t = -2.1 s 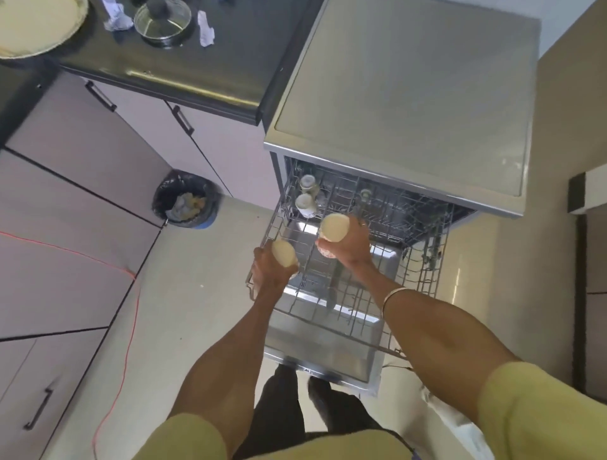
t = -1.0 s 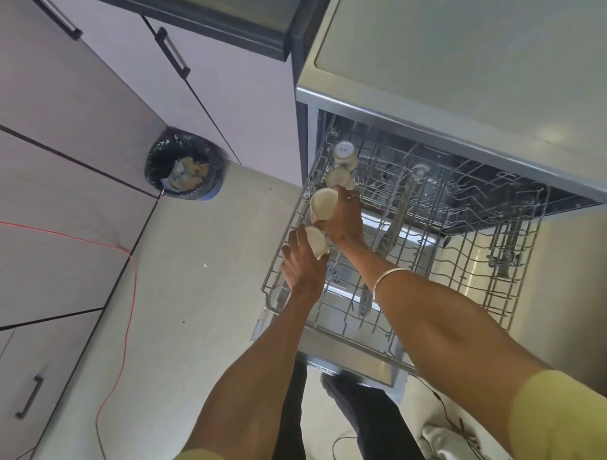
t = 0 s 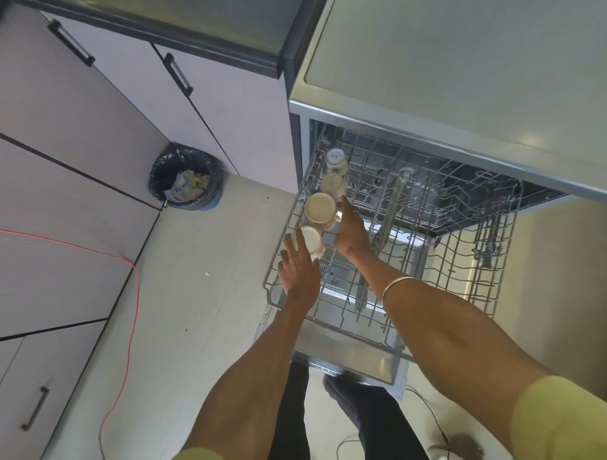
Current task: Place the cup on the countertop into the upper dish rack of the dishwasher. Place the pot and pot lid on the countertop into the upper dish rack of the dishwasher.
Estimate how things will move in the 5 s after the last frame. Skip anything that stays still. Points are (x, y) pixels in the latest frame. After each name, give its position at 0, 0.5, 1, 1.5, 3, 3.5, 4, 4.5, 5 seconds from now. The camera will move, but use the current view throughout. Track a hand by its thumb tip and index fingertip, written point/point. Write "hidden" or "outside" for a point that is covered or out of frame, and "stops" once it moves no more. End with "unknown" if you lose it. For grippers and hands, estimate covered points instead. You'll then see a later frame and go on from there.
left hand: (317, 263)/(297, 235) (321, 267)/(310, 248) (290, 278)/(283, 268) (220, 293)/(210, 265) (24, 1)/(35, 4) outside outside outside outside
right hand: (342, 241)/(344, 195) (365, 253)/(375, 226) (342, 282)/(358, 270) (276, 291)/(287, 278) (142, 9)/(156, 5) outside outside outside outside

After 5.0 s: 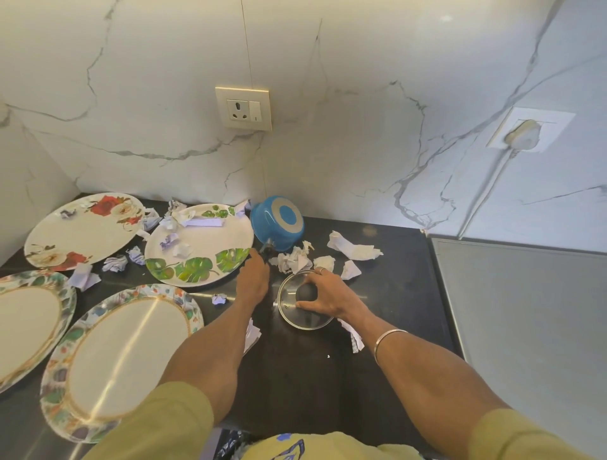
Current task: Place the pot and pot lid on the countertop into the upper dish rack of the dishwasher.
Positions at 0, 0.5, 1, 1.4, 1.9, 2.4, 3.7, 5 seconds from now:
blue pot with black handle: (277, 223) (285, 224) (346, 267) (398, 355) outside outside outside outside
glass pot lid with black knob: (305, 300) (323, 298) (393, 361) outside outside outside outside outside
left hand: (264, 265)/(257, 258) (271, 272)/(260, 268) (330, 325)/(314, 326) (385, 432)/(354, 425) outside outside outside outside
right hand: (296, 304)/(305, 285) (313, 298)/(327, 281) (381, 361)/(398, 345) outside outside outside outside outside

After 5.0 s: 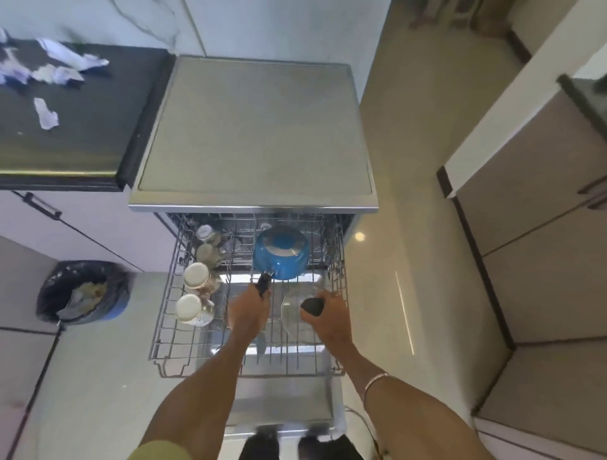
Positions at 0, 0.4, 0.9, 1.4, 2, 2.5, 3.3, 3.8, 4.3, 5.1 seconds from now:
blue pot with black handle: (281, 252) (284, 248) (282, 253) (282, 255) (282, 258) (282, 258) (269, 273) stops
glass pot lid with black knob: (307, 312) (300, 318) (299, 322) (300, 330) (303, 336) (313, 332) (312, 330) (304, 353) stops
left hand: (266, 290)/(258, 298) (277, 282)/(270, 289) (277, 289)/(274, 296) (268, 301)/(269, 296) (262, 320)/(265, 306) (261, 323)/(264, 309) (273, 336)/(272, 323) (244, 348)/(248, 348) (210, 391)/(217, 384) (228, 389)/(233, 369)
right hand: (301, 313)/(314, 302) (290, 317)/(302, 306) (290, 323)/(302, 313) (292, 330)/(304, 321) (296, 340)/(307, 327) (314, 349)/(325, 319) (318, 340)/(311, 324) (285, 341)/(284, 327) (258, 394)/(250, 376) (268, 393)/(268, 369)

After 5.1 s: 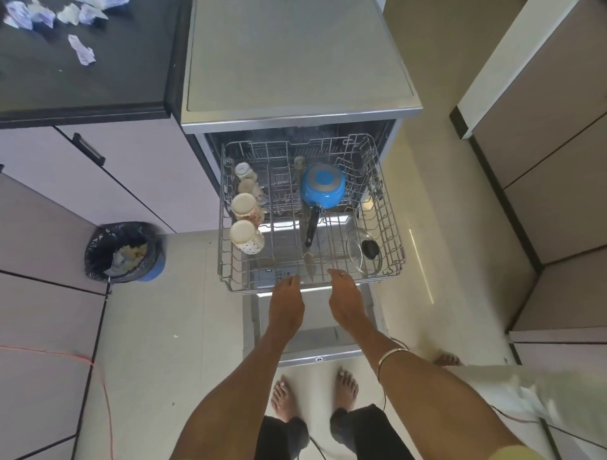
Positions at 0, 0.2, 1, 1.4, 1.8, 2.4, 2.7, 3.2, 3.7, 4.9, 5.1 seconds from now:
upper wire dish rack: (307, 214) (308, 215) (304, 194) (302, 176) (298, 152) (296, 142) (295, 134) (296, 134) (297, 141) (296, 150) (296, 150)
left hand: (296, 291)/(297, 275) (303, 295)/(305, 280) (296, 265)/(302, 253) (295, 228)/(299, 213) (298, 192)/(294, 176) (299, 170)/(293, 157) (297, 160)/(290, 144) (296, 157)/(290, 141) (294, 172)/(292, 154) (291, 210)/(293, 211) (291, 214)/(293, 215)
right hand: (337, 287)/(332, 268) (337, 294)/(328, 276) (334, 252)/(326, 237) (335, 226)/(323, 208) (325, 193)/(322, 171) (310, 171)/(321, 153) (307, 160)/(318, 142) (306, 158)/(315, 139) (308, 167)/(314, 149) (314, 210)/(310, 204) (315, 214)/(312, 209)

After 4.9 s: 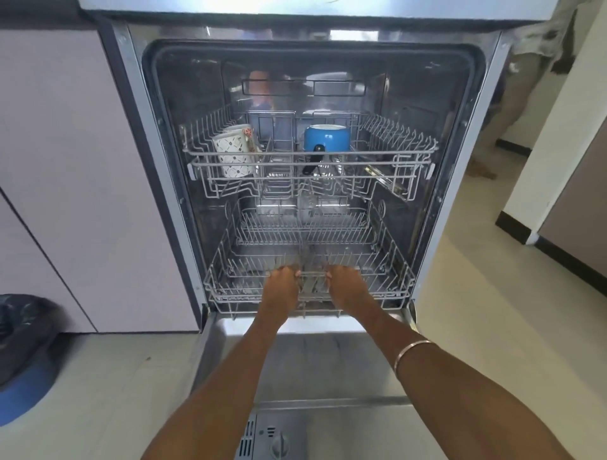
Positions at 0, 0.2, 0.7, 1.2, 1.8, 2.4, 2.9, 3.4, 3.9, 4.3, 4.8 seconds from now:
lower wire dish rack: (308, 261) (308, 265) (307, 279) (311, 293) (312, 317) (320, 350) (321, 366) (321, 358) stops
left hand: (292, 279)/(296, 281) (292, 284)/(295, 287) (293, 305)/(297, 303) (293, 326)/(296, 322) (288, 391)/(293, 392) outside outside unknown
right hand: (335, 283)/(328, 273) (337, 286)/(331, 280) (345, 316)/(335, 302) (355, 342)/(342, 318) (366, 403)/(348, 384) outside outside unknown

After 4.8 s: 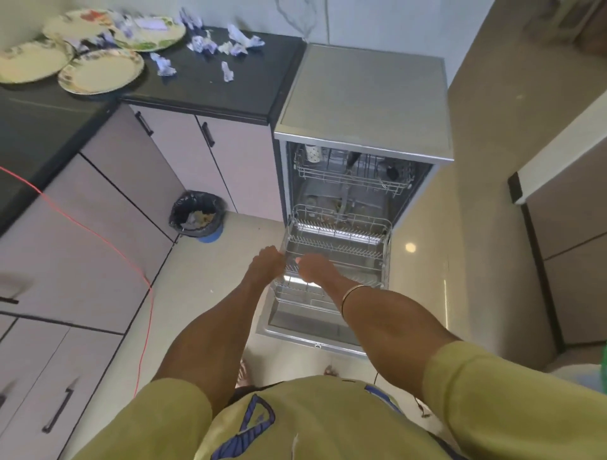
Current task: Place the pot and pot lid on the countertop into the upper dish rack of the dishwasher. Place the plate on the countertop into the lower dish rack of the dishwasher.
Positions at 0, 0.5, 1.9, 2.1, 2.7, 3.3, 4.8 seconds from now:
plate with multicolored rim: (101, 71) (101, 71) (101, 71) (101, 71) (101, 71) (107, 83) (86, 6)
plate with green leaf pattern: (148, 33) (148, 33) (148, 33) (148, 33) (148, 33) (149, 30) outside
left hand: (277, 259)/(276, 258) (151, 235)/(156, 238) (95, 82)/(99, 90) (103, 66)/(102, 67) (138, 67)/(130, 60) (145, 68)/(141, 69) outside
right hand: (306, 268)/(300, 263) (200, 236)/(200, 229) (131, 74)/(133, 80) (128, 47)/(130, 53) (148, 39)/(149, 38) (161, 38)/(173, 45) outside

